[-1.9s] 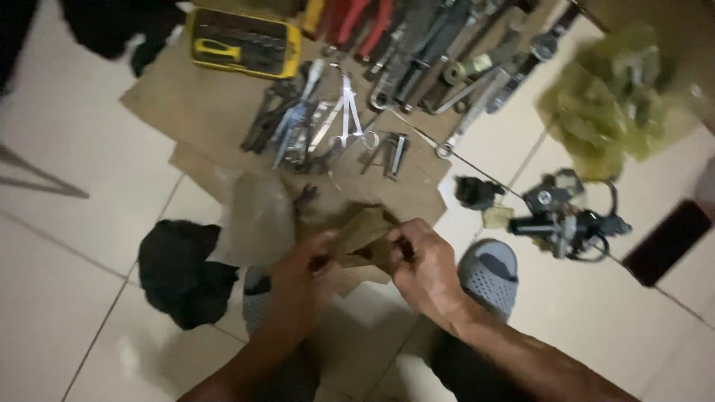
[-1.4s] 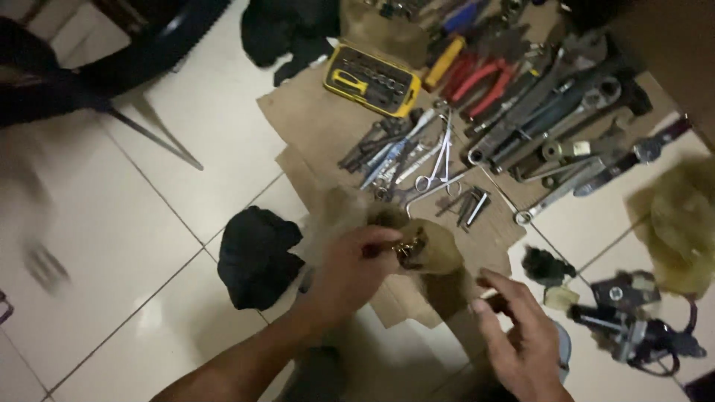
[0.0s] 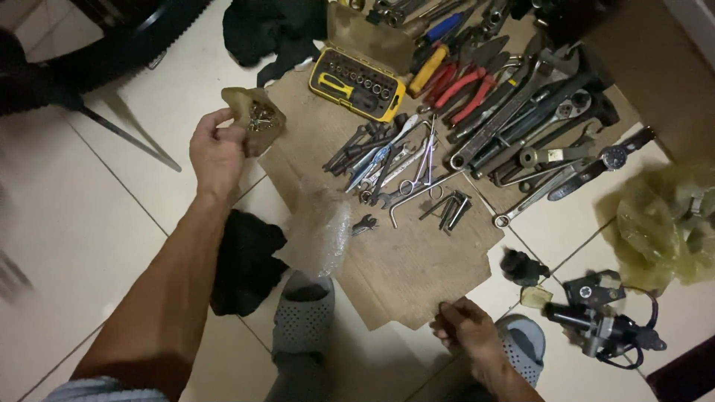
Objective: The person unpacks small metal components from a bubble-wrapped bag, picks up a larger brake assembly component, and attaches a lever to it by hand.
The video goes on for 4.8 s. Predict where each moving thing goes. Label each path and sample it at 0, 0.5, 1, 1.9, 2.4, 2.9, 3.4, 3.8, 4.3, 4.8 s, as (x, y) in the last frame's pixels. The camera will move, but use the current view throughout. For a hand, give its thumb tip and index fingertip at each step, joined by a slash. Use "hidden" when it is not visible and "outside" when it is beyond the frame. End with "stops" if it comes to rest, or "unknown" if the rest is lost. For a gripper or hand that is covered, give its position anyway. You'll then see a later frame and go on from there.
small yellowish bag of metal parts: (255, 118) (267, 118) (272, 125) stops
black brake master cylinder with cable: (637, 336) (637, 336) (637, 336) (637, 336) (637, 336) (637, 336) (637, 336) (637, 336) (650, 340) (645, 362)
gray and black ignition switch with wire: (588, 325) (588, 325) (588, 325) (588, 325) (588, 325) (588, 325) (588, 325) (588, 325) (588, 325) (599, 334)
left hand: (236, 126)/(235, 113) (254, 124)/(252, 118) (263, 134)/(253, 123) (333, 189)/(330, 187) (379, 221)/(366, 188) (393, 248)/(394, 224) (416, 193)/(393, 167) (542, 310)/(540, 286) (510, 363)/(500, 350) (625, 369)/(577, 341)

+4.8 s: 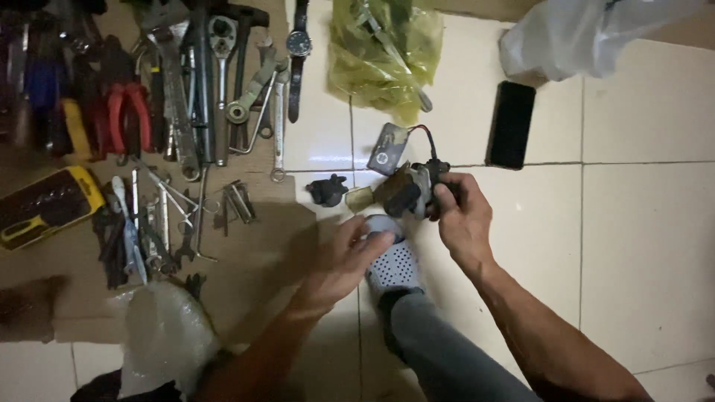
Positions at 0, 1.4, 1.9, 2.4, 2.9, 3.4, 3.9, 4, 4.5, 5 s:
black brake master cylinder with cable: (436, 188) (382, 218) (378, 216) (337, 212) (324, 217) (340, 243) (314, 247) (318, 242) (301, 260) (301, 272)
gray and black ignition switch with wire: (407, 192) (326, 270) (315, 245) (299, 222) (301, 234) (309, 258) (304, 258) (291, 259) (276, 254) (276, 254)
left hand: (388, 236)/(370, 233) (328, 287)/(324, 276) (321, 246)/(318, 246) (331, 238)/(312, 211) (329, 251)/(309, 231) (305, 272)/(302, 278) (282, 297)/(283, 295) (269, 279)/(266, 279) (291, 266)/(307, 255) (291, 272)/(300, 263)
right hand: (439, 187)/(436, 181) (390, 225)/(396, 215) (395, 227)/(395, 214) (347, 245)/(348, 217) (348, 234)/(344, 207) (359, 241)/(343, 219) (333, 249)/(328, 233) (336, 251)/(331, 229) (316, 264)/(308, 242) (418, 105)/(420, 87)

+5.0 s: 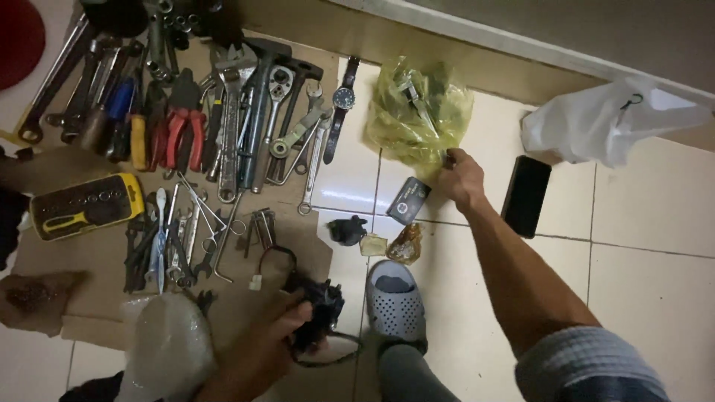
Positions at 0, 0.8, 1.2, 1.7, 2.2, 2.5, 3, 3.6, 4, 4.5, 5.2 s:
black brake master cylinder with cable: (316, 312) outside hidden hidden hidden hidden hidden hidden hidden hidden hidden
silver brake lever: (425, 115) (540, 160) outside outside hidden outside outside hidden hidden hidden outside
left hand: (308, 310)/(317, 303) outside/(171, 367) unknown
right hand: (444, 170)/(447, 154) (506, 286)/(515, 248) outside outside unknown

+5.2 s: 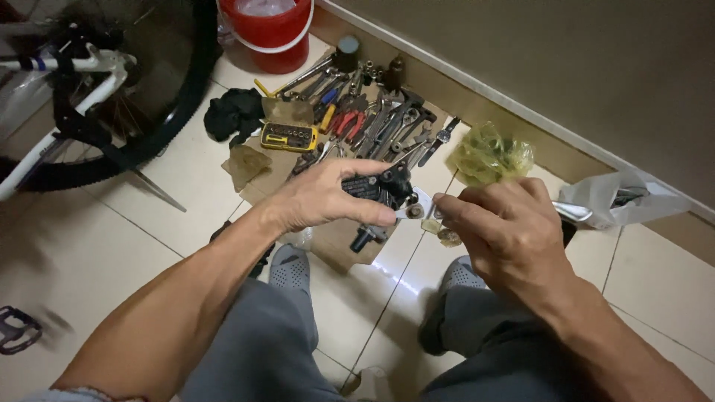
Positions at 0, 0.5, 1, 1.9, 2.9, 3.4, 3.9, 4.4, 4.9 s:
black brake master cylinder with cable: (378, 188) (378, 194) (379, 188) (382, 224) (392, 225) (389, 238) (381, 260) (378, 269) (382, 270)
silver brake lever: (469, 209) (471, 210) (469, 208) (455, 221) (459, 216) (449, 228) (452, 231) (465, 225) (471, 208)
left hand: (390, 219)/(395, 167) (389, 230)/(404, 160) (380, 223)/(398, 156) (371, 254)/(402, 207) (395, 266)/(411, 172) (387, 277)/(409, 208) (408, 216)/(399, 229) (414, 235)/(416, 241) (421, 223)/(432, 254)
right hand: (452, 211)/(439, 206) (449, 221)/(441, 202) (459, 222)/(453, 200) (464, 226)/(448, 213) (463, 227)/(443, 212) (454, 242)/(436, 225) (452, 245)/(431, 221) (444, 243)/(425, 227) (439, 232)/(435, 214)

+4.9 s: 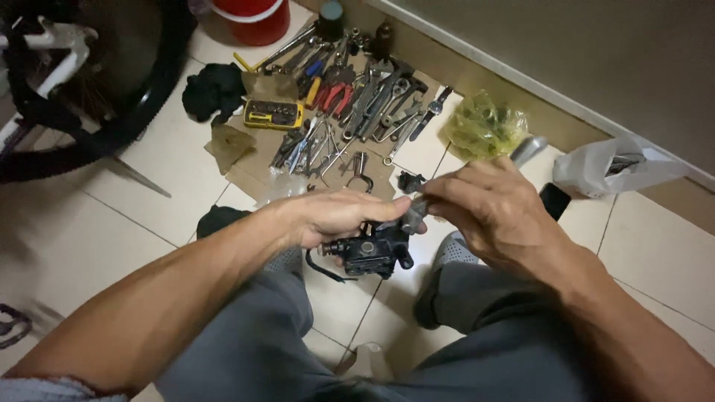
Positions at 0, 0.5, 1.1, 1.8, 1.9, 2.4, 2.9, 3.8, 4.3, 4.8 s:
black brake master cylinder with cable: (372, 252) (441, 217) (442, 221) (429, 224) (429, 228) (414, 229) (414, 231) (416, 222) (381, 258) (365, 263)
silver brake lever: (464, 184) (488, 65) (495, 66) (498, 85) (499, 90) (494, 84) (493, 87) (461, 177) (452, 185) (459, 182)
left hand: (411, 202)/(424, 233) (421, 148)/(440, 160) (430, 151)/(437, 156) (437, 160)/(433, 147) (438, 161)/(433, 148) (427, 156)/(424, 145) (429, 161)/(426, 152) (442, 220)/(434, 207) (391, 277)/(389, 253) (385, 236)/(385, 231)
right hand: (430, 210)/(426, 192) (423, 179)/(444, 180) (434, 174)/(445, 177) (437, 179)/(446, 182) (435, 179)/(448, 184) (435, 180)/(433, 183) (434, 182)/(434, 184) (440, 201)/(447, 200) (475, 182)/(468, 193) (478, 184)/(471, 198)

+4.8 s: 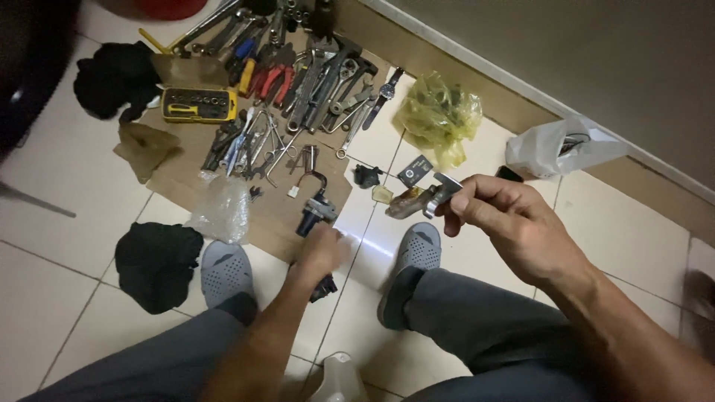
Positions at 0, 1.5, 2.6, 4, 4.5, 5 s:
silver brake lever: (430, 198) (435, 215) (430, 217) (402, 230) (363, 234) (371, 242)
small metal pivot bolt: hidden hidden (444, 213) (413, 202) (373, 225) (386, 249)
left hand: (345, 244)/(345, 237) (420, 193)/(437, 215) (418, 193)/(432, 214) (385, 189)/(399, 207) (346, 212)/(352, 225) (348, 255)/(342, 260)
right hand: (454, 201)/(446, 217) (447, 218)/(443, 216) (450, 218)/(448, 218) (413, 203)/(415, 208) (375, 228)/(375, 234) (380, 247)/(384, 251)

